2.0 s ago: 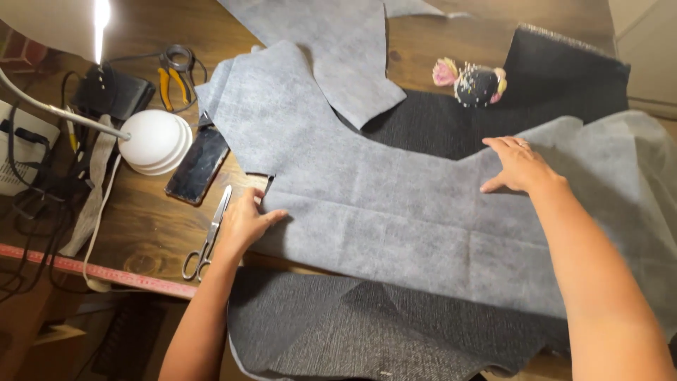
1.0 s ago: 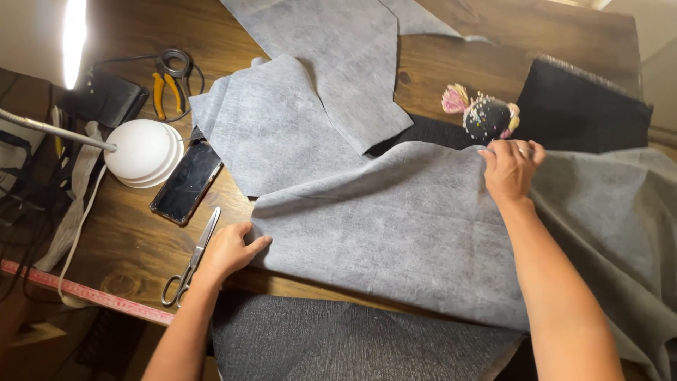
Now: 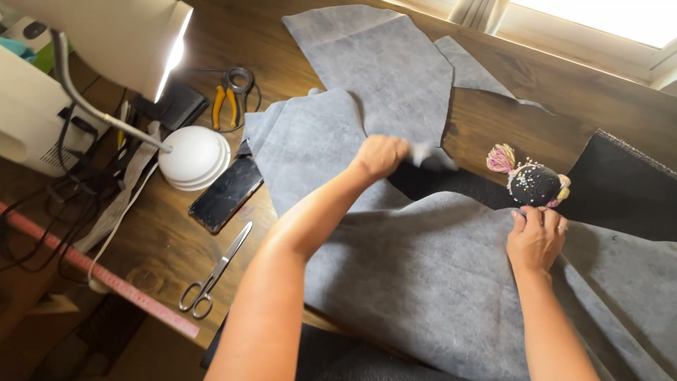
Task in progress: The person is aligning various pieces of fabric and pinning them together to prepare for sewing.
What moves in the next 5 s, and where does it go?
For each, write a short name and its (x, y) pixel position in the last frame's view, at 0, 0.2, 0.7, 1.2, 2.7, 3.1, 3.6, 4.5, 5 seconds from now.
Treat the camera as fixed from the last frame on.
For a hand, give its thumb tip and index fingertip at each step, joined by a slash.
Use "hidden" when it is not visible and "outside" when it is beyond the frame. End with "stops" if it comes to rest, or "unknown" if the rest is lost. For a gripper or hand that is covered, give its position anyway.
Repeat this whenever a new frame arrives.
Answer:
large light gray interfacing sheet: (450, 270) (451, 269) (448, 250) (472, 234) (587, 301) (573, 298) (553, 316) (545, 295) (536, 272)
light gray cut sleeve pattern piece: (381, 74) (360, 49) (407, 75) stops
left hand: (396, 146)/(399, 146) (386, 102)/(388, 107) (350, 160)/(345, 137) (356, 120)/(356, 120) (437, 274)/(458, 236) (443, 275)/(457, 236) (428, 292)/(449, 255) (412, 266)/(436, 199) (398, 196)/(396, 175)
right hand: (518, 210)/(523, 211) (518, 212)/(522, 212) (519, 211)/(521, 212) (520, 210)/(521, 214) outside outside outside (592, 270)/(606, 268) (561, 238)/(565, 226)

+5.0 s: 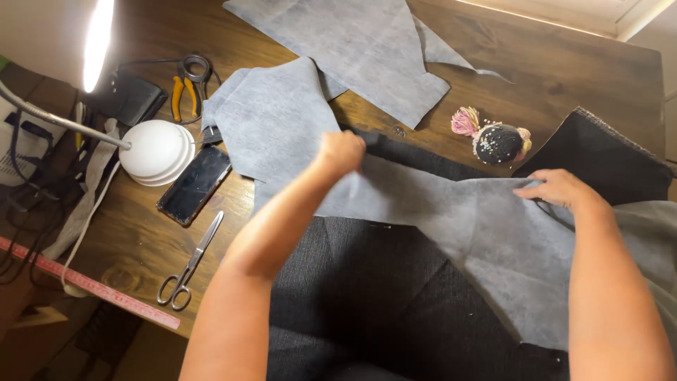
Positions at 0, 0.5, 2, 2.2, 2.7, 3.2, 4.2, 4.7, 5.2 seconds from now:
large light gray interfacing sheet: (492, 228) (509, 219) (518, 236) (476, 260) (476, 260) (476, 260) (476, 260) (476, 260) (257, 143)
dark folded sleeve-shaped fabric piece: (386, 302) (386, 302) (386, 302) (386, 302) (386, 304) (400, 248) (398, 244) (389, 243) (381, 241)
left hand: (362, 170)/(359, 150) (407, 190)/(417, 156) (448, 282)/(451, 225) (395, 277)/(386, 230) (225, 286)/(215, 289) (263, 209)/(256, 210) (237, 254)/(224, 254) (241, 262)/(233, 263) (229, 229)/(227, 223)
right hand: (521, 194)/(525, 183) (522, 180)/(537, 191) (461, 288)/(488, 254) (472, 289)/(491, 261) (491, 335)/(500, 336) (507, 270)/(512, 253) (510, 286)/(519, 275) unknown

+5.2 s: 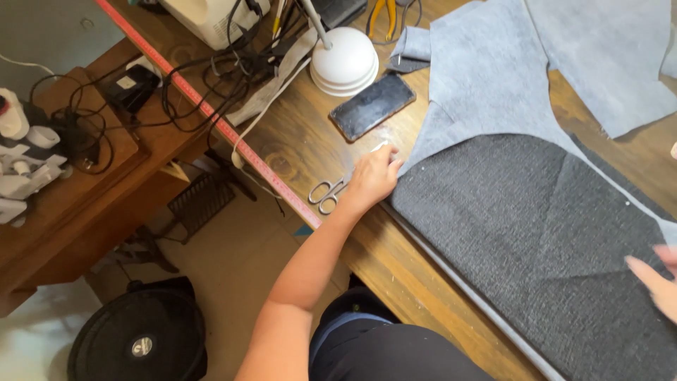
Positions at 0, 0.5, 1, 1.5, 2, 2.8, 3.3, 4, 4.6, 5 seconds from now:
large light gray interfacing sheet: (492, 85) (495, 76) (500, 80) (500, 80) (500, 80) (500, 80) (500, 80) (496, 105) outside outside
dark folded sleeve-shaped fabric piece: (550, 243) (550, 243) (550, 243) (550, 243) (550, 243) (550, 243) (550, 243) (550, 243) (544, 273) (538, 266)
long dark fabric panel with pinned gray facing: (619, 178) (619, 178) (619, 178) (433, 70) (418, 131) (432, 137) (423, 89) (411, 100) stops
left hand: (399, 161)/(395, 154) (418, 176)/(438, 119) (396, 94)/(387, 99) (450, 100)/(458, 86) (432, 77)/(431, 60) outside outside (397, 207)/(380, 191) (403, 192)/(384, 200) (399, 187)/(388, 196)
right hand: (631, 262)/(655, 251) (516, 215)/(564, 199) (516, 213)/(564, 198) (513, 214)/(559, 200) (512, 213)/(559, 199) (514, 209)/(562, 189) (520, 215)/(569, 198) (465, 273)/(495, 241) outside outside

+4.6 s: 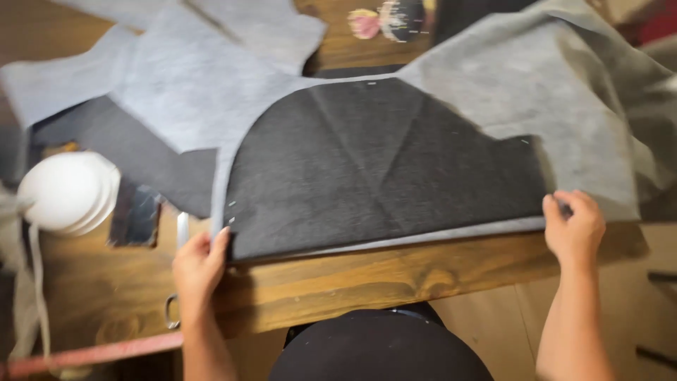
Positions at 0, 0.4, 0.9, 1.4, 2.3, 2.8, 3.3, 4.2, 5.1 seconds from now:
large light gray interfacing sheet: (476, 90) (501, 83) (497, 85) (484, 96) (489, 93) (500, 103) (495, 104) (487, 111) (487, 111)
dark folded sleeve-shaped fabric piece: (376, 169) (368, 168) (361, 183) (376, 187) (379, 181) stops
left hand: (225, 231)/(222, 251) (221, 230)/(222, 245) (214, 246)/(215, 250) (234, 238)/(228, 241) (348, 118)/(348, 100) (434, 84)/(420, 74) (437, 76)/(430, 68) (451, 272)/(482, 244) (416, 240)/(426, 199)
right hand: (547, 198)/(556, 191) (617, 190)/(641, 193) (629, 182)/(640, 188) (625, 176)/(651, 153) (606, 145)/(613, 151) (576, 152)/(596, 168) (582, 181)/(600, 187) (517, 232)/(532, 203) (517, 217)/(531, 184)

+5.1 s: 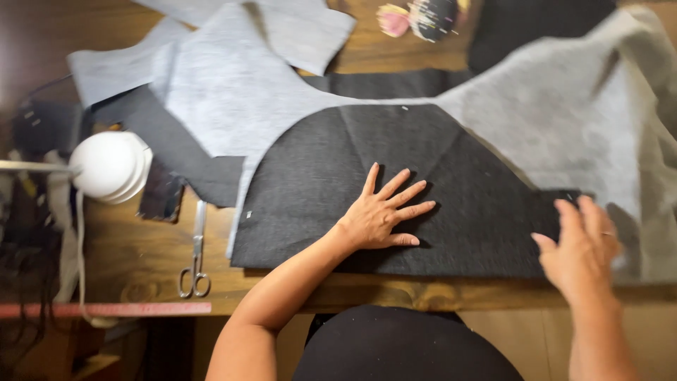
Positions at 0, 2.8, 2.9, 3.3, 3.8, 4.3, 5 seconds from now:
left hand: (420, 247)/(436, 207) (336, 265)/(342, 253) (333, 262)/(340, 255) (335, 262)/(343, 258) (355, 273)/(366, 259) (387, 272)/(384, 253) (394, 271)/(413, 255)

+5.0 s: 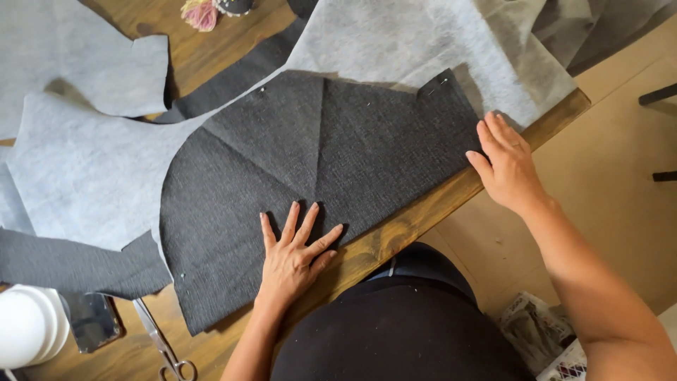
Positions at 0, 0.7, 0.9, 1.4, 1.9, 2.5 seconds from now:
dark folded sleeve-shaped fabric piece: (307, 175) (307, 174) (308, 170) (311, 168) (305, 164) (285, 173)
left hand: (336, 251)/(343, 227) (411, 221)/(429, 190) (409, 219)/(429, 193) (403, 211)/(424, 189) (402, 213)/(422, 184) (351, 151)/(341, 117)
right hand: (467, 155)/(479, 122) (478, 144)/(487, 128) (479, 143)/(487, 127) (480, 138)/(485, 129) (477, 138)/(487, 126) (384, 136)/(386, 94)

